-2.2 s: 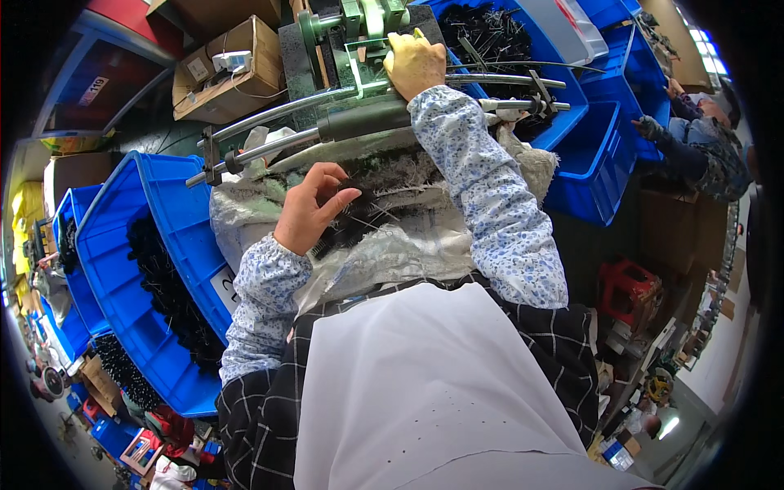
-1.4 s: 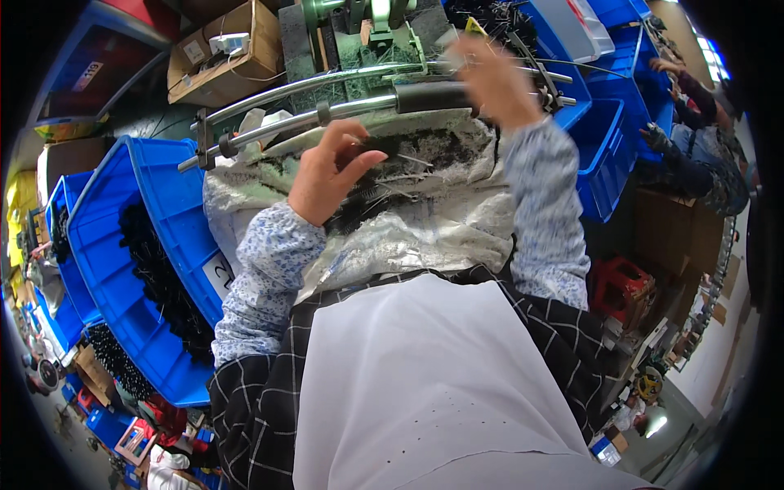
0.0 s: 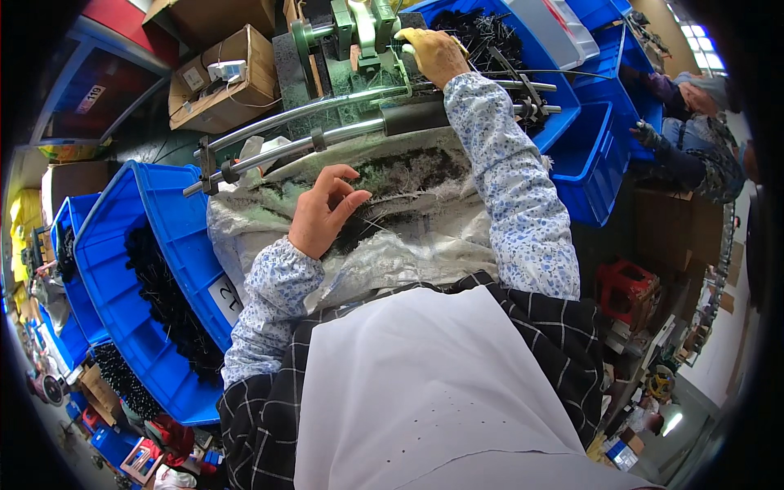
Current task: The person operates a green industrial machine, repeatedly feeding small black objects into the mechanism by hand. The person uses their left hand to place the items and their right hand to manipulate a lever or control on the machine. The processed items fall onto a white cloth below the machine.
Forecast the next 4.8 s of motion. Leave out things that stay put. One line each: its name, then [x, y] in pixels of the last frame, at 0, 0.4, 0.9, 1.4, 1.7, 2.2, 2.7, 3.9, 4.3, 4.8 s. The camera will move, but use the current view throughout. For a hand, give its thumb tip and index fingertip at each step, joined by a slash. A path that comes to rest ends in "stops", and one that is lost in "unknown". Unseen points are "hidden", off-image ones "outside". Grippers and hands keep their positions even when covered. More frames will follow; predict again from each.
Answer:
sliding carriage with black grip: [423, 116] [423, 115] [381, 123] [421, 116] [421, 117] [421, 117] [421, 117] [362, 128] [424, 116] [424, 116]
black bristle wire brush: [392, 45] [398, 47] [379, 48] [413, 47] hidden hidden hidden hidden hidden hidden
black bristle wire brush: hidden hidden [363, 203] [338, 185] [358, 184] [396, 109] [404, 52] [367, 53] [415, 42] hidden
black bristle wire brush: hidden hidden hidden hidden hidden hidden hidden [361, 187] [334, 174] [380, 158]
left hand: [363, 195]/[351, 175] [357, 193]/[347, 176] [360, 202]/[358, 192] [334, 198]/[334, 175] [356, 193]/[354, 173] [358, 205]/[344, 179] [359, 248]/[342, 228] [352, 203]/[362, 180] [341, 186]/[342, 159] [371, 170]/[362, 140]
right hand: [412, 42]/[401, 36] [418, 48]/[420, 28] [392, 60]/[396, 51] [432, 46]/[434, 40] [469, 34]/[467, 32] [410, 112]/[402, 98] [424, 52]/[417, 40] [383, 57]/[386, 51] [437, 39]/[439, 39] [395, 155]/[383, 135]

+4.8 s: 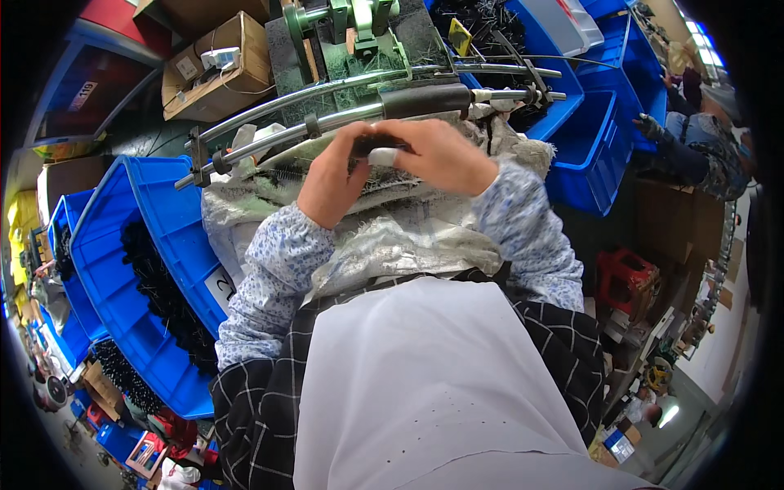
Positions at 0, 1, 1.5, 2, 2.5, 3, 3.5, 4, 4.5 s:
sliding carriage with black grip: [426, 100] [426, 100] [401, 104] [411, 103] [425, 101] [425, 101] [425, 101] [421, 101] [380, 108]
black bristle wire brush: [377, 145] [392, 30] [392, 29] [402, 30] hidden hidden hidden hidden hidden
black bristle wire brush: hidden [330, 226] [313, 184] [315, 163] [360, 144] [411, 38] [399, 33] [390, 29] [375, 36]
black bristle wire brush: hidden hidden hidden hidden hidden [364, 184] [362, 186] [350, 178] [322, 161]
left hand: [368, 158]/[358, 126] [316, 241]/[316, 235] [318, 201]/[312, 170] [304, 181]/[301, 157] [350, 160]/[347, 139] [358, 195]/[354, 170] [352, 202]/[356, 174] [351, 190]/[350, 162] [322, 173]/[317, 147]
right hand: [393, 142]/[381, 120] [413, 34]/[404, 21] [410, 43]/[412, 26] [419, 40]/[422, 26] [471, 34]/[472, 15] [429, 43]/[422, 33] [422, 32]/[410, 26] [414, 30]/[406, 18] [394, 45]/[396, 28]

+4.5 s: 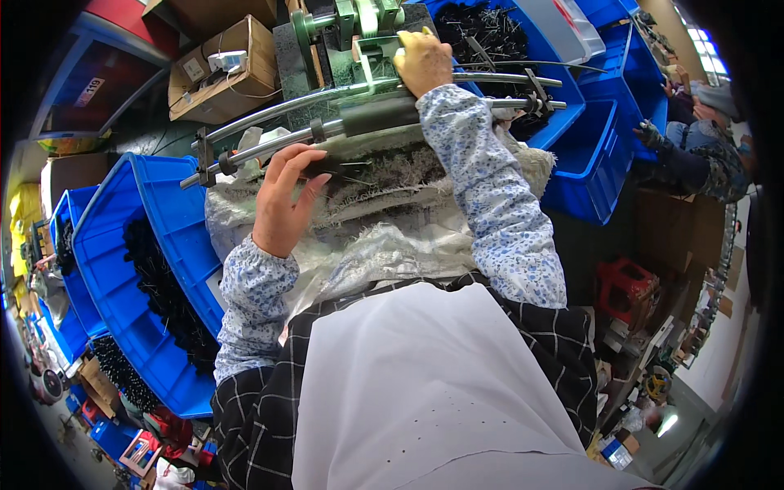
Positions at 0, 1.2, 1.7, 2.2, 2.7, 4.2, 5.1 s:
sliding carriage with black grip: [383, 115] [424, 108] [424, 108] [424, 108] [394, 113] [428, 109] [424, 109]
black bristle wire brush: [326, 165] [388, 135] [400, 41] [393, 36] [390, 37] hidden hidden
black bristle wire brush: hidden hidden [341, 176] [350, 170] [344, 168] [418, 43] [418, 35]
left hand: [325, 177]/[321, 152] [372, 154]/[366, 130] [333, 188]/[334, 166] [357, 183]/[351, 157] [349, 182]/[338, 157] [352, 184]/[358, 158] [352, 177]/[352, 152]
right hand: [398, 53]/[401, 36] [399, 137]/[390, 117] [420, 43]/[411, 33] [415, 37]/[401, 28] [405, 51]/[409, 35] [435, 49]/[427, 39] [430, 49]/[436, 31]

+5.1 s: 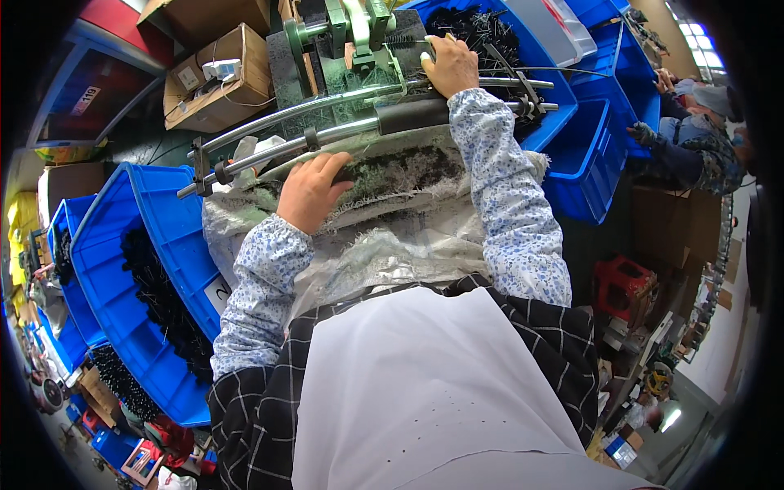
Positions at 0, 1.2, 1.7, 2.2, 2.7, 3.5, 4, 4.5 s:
sliding carriage with black grip: [418, 115] [418, 115] [418, 115] [418, 115] [402, 118] [418, 116] stops
black bristle wire brush: [347, 173] [350, 144] [407, 53] [393, 45] [393, 44] [411, 41] hidden hidden
black bristle wire brush: hidden hidden hidden [345, 178] [325, 167] [322, 148] [373, 148] [392, 48]
left hand: [347, 184]/[347, 159] [342, 157]/[338, 139] [346, 186]/[343, 164] [344, 185]/[342, 167] [328, 180]/[323, 160] [315, 163]/[304, 148] [362, 165]/[356, 143] [291, 192]/[292, 172]
right hand: [422, 55]/[428, 37] [477, 34]/[477, 22] [422, 57]/[419, 47] [408, 49]/[402, 37] [409, 55]/[412, 42] [439, 39]/[432, 34] [381, 155]/[377, 137] [411, 50]/[404, 41]

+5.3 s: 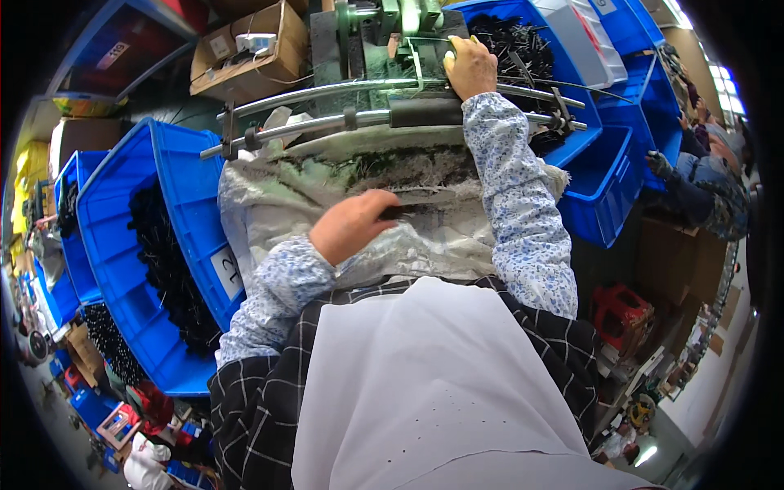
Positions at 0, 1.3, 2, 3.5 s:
sliding carriage with black grip: [430, 113] [451, 109] [451, 109] [404, 110]
black bristle wire brush: [393, 212] [422, 162] [439, 44] [409, 41]
left hand: [392, 224]/[393, 200] [412, 170]/[408, 152] [384, 164]/[379, 155] [386, 164]/[382, 152]
right hand: [446, 55]/[450, 39] [435, 170]/[428, 150] [452, 48]/[450, 43] [424, 52]/[426, 46]

